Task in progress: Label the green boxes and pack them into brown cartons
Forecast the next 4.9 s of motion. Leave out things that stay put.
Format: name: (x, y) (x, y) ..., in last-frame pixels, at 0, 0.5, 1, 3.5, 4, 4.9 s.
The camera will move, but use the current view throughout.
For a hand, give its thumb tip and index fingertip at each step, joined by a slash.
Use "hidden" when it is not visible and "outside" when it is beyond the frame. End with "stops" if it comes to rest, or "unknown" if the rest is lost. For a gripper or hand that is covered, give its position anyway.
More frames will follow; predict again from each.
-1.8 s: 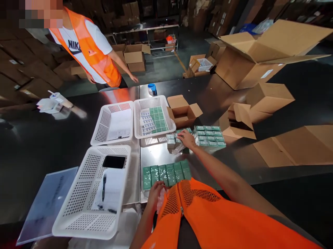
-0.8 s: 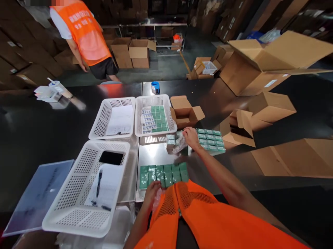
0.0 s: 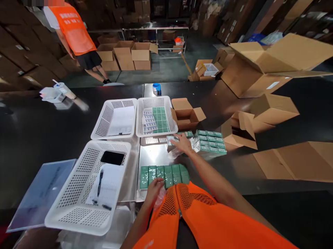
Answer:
crumpled clear plastic wrap: (160, 196) (158, 199) (158, 197) (171, 170) (166, 183) (161, 176)
clear plastic wrapper: (175, 151) (174, 151) (175, 148) (169, 152) (161, 165) hidden
small green box: (171, 140) (170, 143) (170, 143) hidden (159, 140) (159, 140)
left hand: (164, 181)/(163, 179) (161, 183)/(160, 183) (161, 180)/(161, 178) (168, 153)/(167, 154) (168, 168)/(164, 166) (156, 156)/(158, 158)
right hand: (172, 139)/(174, 135) (172, 138)/(174, 139) (175, 133)/(176, 134) (177, 156)/(175, 156) (165, 163)/(163, 162) (177, 137)/(178, 136)

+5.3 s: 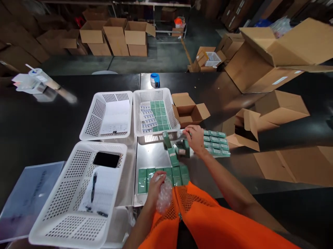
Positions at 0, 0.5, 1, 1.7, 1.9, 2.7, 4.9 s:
crumpled clear plastic wrap: (164, 195) (167, 172) (165, 183) (154, 184) (149, 194) (155, 192) (163, 188)
small green box: (183, 133) (171, 154) (170, 165) (172, 170) (169, 167) (168, 170) (174, 159)
left hand: (166, 173)/(164, 172) (153, 149)/(159, 145) (165, 158)/(162, 155) (153, 158)/(151, 159) (155, 162)/(152, 166) (153, 162)/(156, 157) (164, 169)/(158, 175)
right hand: (184, 128)/(184, 131) (184, 151)/(182, 155) unknown

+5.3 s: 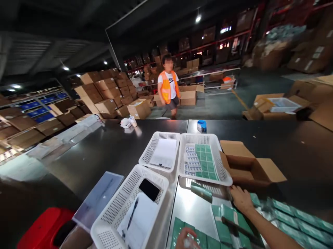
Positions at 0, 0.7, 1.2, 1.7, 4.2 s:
small green box: (252, 200) (232, 217) (207, 239) outside outside

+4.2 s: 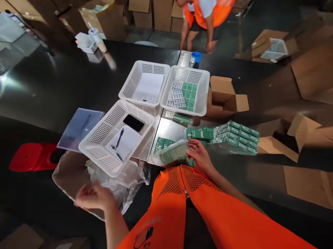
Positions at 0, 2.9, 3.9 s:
small green box: (174, 153) (184, 148) (175, 145)
right hand: (185, 150)/(187, 141) (200, 149)/(196, 141) (206, 153)/(202, 142)

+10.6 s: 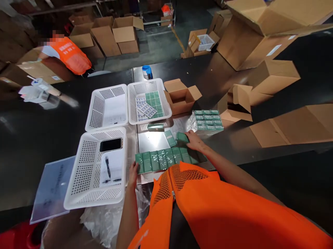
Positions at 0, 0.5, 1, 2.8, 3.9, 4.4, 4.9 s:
small green box: (139, 163) (139, 164) (139, 164) (140, 163) (140, 163) (141, 164) (147, 163)
small green box: (162, 159) (162, 159) (163, 160) (163, 160) (164, 159) (164, 161) (170, 161)
small green box: (170, 157) (170, 157) (170, 159) (170, 159) (172, 157) (171, 159) (177, 159)
small green box: (177, 155) (177, 155) (178, 157) (179, 157) (180, 160) (178, 158) (184, 158)
small green box: (156, 127) (156, 127) (156, 127) (156, 127) (179, 138) (227, 152) (227, 152)
small green box: (170, 138) (170, 138) (170, 138) (215, 150) (219, 150) (220, 152) (222, 152)
small green box: (182, 139) (212, 153) (207, 151) (210, 151) stops
right hand: (189, 143)/(184, 135) (217, 149)/(208, 148) (203, 148)/(205, 143) (210, 145)/(212, 141) (179, 141)/(180, 138) (228, 143)/(227, 144) (224, 138)/(224, 134)

